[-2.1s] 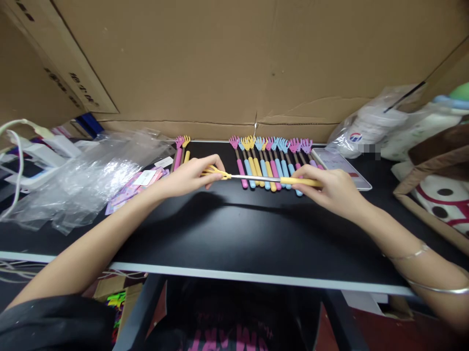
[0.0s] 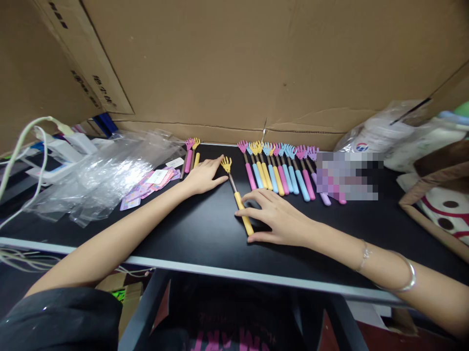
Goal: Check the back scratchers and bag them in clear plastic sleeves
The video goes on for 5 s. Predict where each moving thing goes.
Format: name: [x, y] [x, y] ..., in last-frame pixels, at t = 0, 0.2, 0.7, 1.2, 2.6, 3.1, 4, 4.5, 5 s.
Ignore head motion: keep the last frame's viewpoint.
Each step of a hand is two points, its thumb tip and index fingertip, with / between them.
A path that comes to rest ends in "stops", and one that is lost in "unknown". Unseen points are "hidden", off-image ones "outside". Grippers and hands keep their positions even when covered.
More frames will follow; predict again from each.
yellow back scratcher: [237, 197] [236, 182] [235, 168] [238, 166] stops
yellow scratcher claw with metal shaft: [193, 156] [193, 156] [193, 156] [195, 156] [212, 164] [212, 164] [231, 175] [232, 186] [219, 192]
yellow handle grip: [196, 161] [196, 161] [196, 161] [196, 164] [215, 171] [215, 171] [239, 193] [254, 208] [257, 202]
pink back scratcher with loose grip: [188, 158] [188, 158] [188, 158] [188, 156] [198, 161] [192, 159] stops
left hand: [227, 177]/[224, 156] [228, 177]/[225, 159] [228, 178]/[226, 163] [201, 159]/[199, 146] [202, 164]/[206, 158] [206, 166]/[215, 158] [233, 185]/[242, 187] [254, 203]/[246, 200] [256, 202]/[250, 195]
right hand: [246, 241]/[236, 215] [240, 220]/[234, 198] [233, 195]/[230, 178] [234, 190]/[233, 177] [265, 196]/[267, 198] [264, 196]/[266, 198] [265, 199]/[270, 205] [258, 207]/[262, 206] [259, 204]/[262, 202]

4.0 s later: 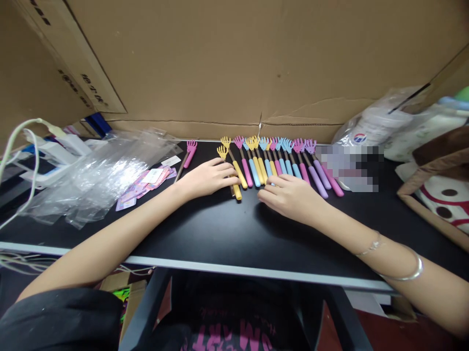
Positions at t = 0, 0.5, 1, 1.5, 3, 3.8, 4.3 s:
yellow scratcher claw with metal shaft: [227, 172] [228, 182] [215, 189] [220, 182] [224, 174] [225, 184] [229, 188]
yellow handle grip: [236, 189] [251, 203] [254, 197] [290, 166] [296, 175] [288, 186] [288, 186]
left hand: [230, 181]/[239, 183] [250, 198]/[242, 195] [252, 198]/[246, 190] [248, 187]/[246, 184] [255, 175]/[253, 173] [255, 187]/[254, 183] [258, 188]/[260, 191]
right hand: [262, 194]/[267, 199] [254, 202]/[258, 201] [256, 199]/[259, 197] [304, 140]/[297, 150] [282, 177]/[285, 176] [276, 184]/[279, 186] [274, 180]/[281, 184]

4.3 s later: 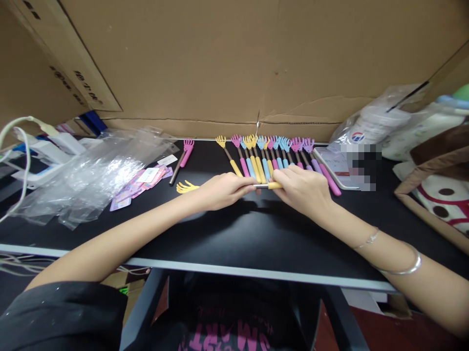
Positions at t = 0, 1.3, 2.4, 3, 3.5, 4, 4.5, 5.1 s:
yellow scratcher claw with metal shaft: [226, 187] [223, 185] [229, 169] [229, 174] [236, 182] [232, 175] [226, 174] [231, 175]
yellow handle grip: [286, 185] [284, 187] [296, 179] [297, 187] [296, 176] [295, 176] [291, 192] [294, 178]
left hand: [255, 188]/[258, 190] [255, 190]/[246, 189] [238, 166]/[233, 171] [244, 173]/[233, 176] [251, 183]/[239, 194] [247, 179]/[237, 176] [243, 172]/[234, 175] [251, 180]/[234, 178]
right hand: [271, 179]/[278, 183] [271, 186]/[275, 186] [282, 180]/[281, 183] [275, 188]/[282, 194] [284, 171]/[287, 173] [283, 175]/[284, 174] [266, 193]/[272, 197] [283, 176]/[283, 173]

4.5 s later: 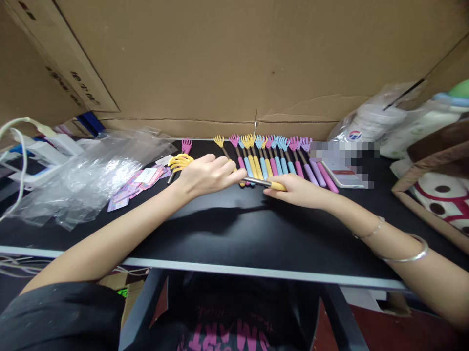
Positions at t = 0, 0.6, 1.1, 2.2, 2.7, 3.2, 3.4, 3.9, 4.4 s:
yellow scratcher claw with metal shaft: [223, 173] [228, 174] [233, 184] [225, 177] [233, 183] [232, 183] [229, 180] [223, 181] [223, 180]
yellow handle grip: [289, 190] [291, 176] [291, 176] [288, 190] [293, 178] [291, 179] [288, 181] [284, 192] [285, 187]
left hand: [240, 171]/[231, 174] [248, 178]/[232, 177] [252, 184]/[239, 198] [248, 183]/[231, 178] [251, 184]/[239, 191] [250, 184]/[242, 188] [250, 184]/[236, 182] [250, 186]/[235, 182] [254, 185]/[236, 180]
right hand: [263, 192]/[270, 196] [280, 175]/[280, 172] [278, 171]/[284, 174] [268, 192]/[272, 196] [278, 176]/[284, 174] [276, 176]/[280, 174] [277, 178]/[277, 175] [268, 193]/[267, 195] [272, 187]/[271, 185]

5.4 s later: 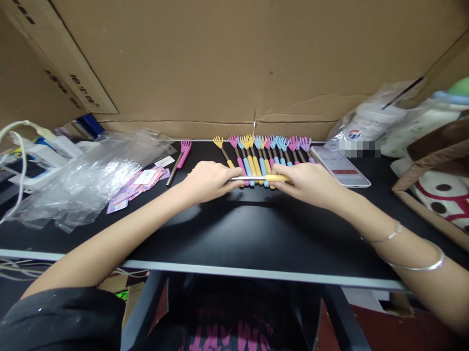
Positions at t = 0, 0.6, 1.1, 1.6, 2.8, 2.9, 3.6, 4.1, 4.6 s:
yellow scratcher claw with metal shaft: [230, 178] [228, 165] [226, 165] [223, 165] [232, 183] [232, 183] [228, 173] [228, 173] [229, 178]
yellow handle grip: [284, 178] [281, 168] [281, 171] [277, 176] stops
left hand: [244, 182]/[238, 177] [233, 167]/[221, 168] [232, 167]/[220, 167] [235, 162]/[219, 168] [243, 185]/[237, 191] [244, 185]/[238, 192] [244, 177]/[228, 175] [244, 178]/[230, 175] [242, 182]/[233, 180]
right hand: [271, 181]/[277, 181] [277, 169]/[287, 170] [277, 171]/[285, 173] [271, 178]/[276, 187] [271, 181]/[286, 178] [271, 181]/[287, 178] [270, 181]/[277, 187] [271, 178]/[277, 182] [270, 182]/[279, 178]

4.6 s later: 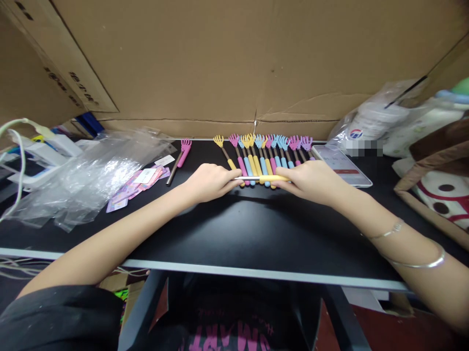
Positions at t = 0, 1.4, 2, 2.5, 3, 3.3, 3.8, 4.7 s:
yellow scratcher claw with metal shaft: [229, 177] [231, 175] [230, 172] [227, 172] [228, 171] [230, 177] [231, 177] [229, 167]
yellow handle grip: [278, 178] [285, 170] [283, 169] [279, 174] [280, 174] stops
left hand: [242, 182]/[234, 179] [233, 179]/[223, 178] [236, 174]/[222, 175] [234, 175]/[223, 171] [235, 175]/[227, 171] [236, 181]/[230, 182] [241, 181]/[238, 186] [241, 169]/[229, 169]
right hand: [271, 181]/[280, 177] [278, 172]/[291, 174] [280, 168]/[289, 170] [276, 175]/[282, 174] [275, 174]/[282, 174] [276, 174]/[282, 174] [278, 169]/[290, 172] [275, 175]/[280, 176]

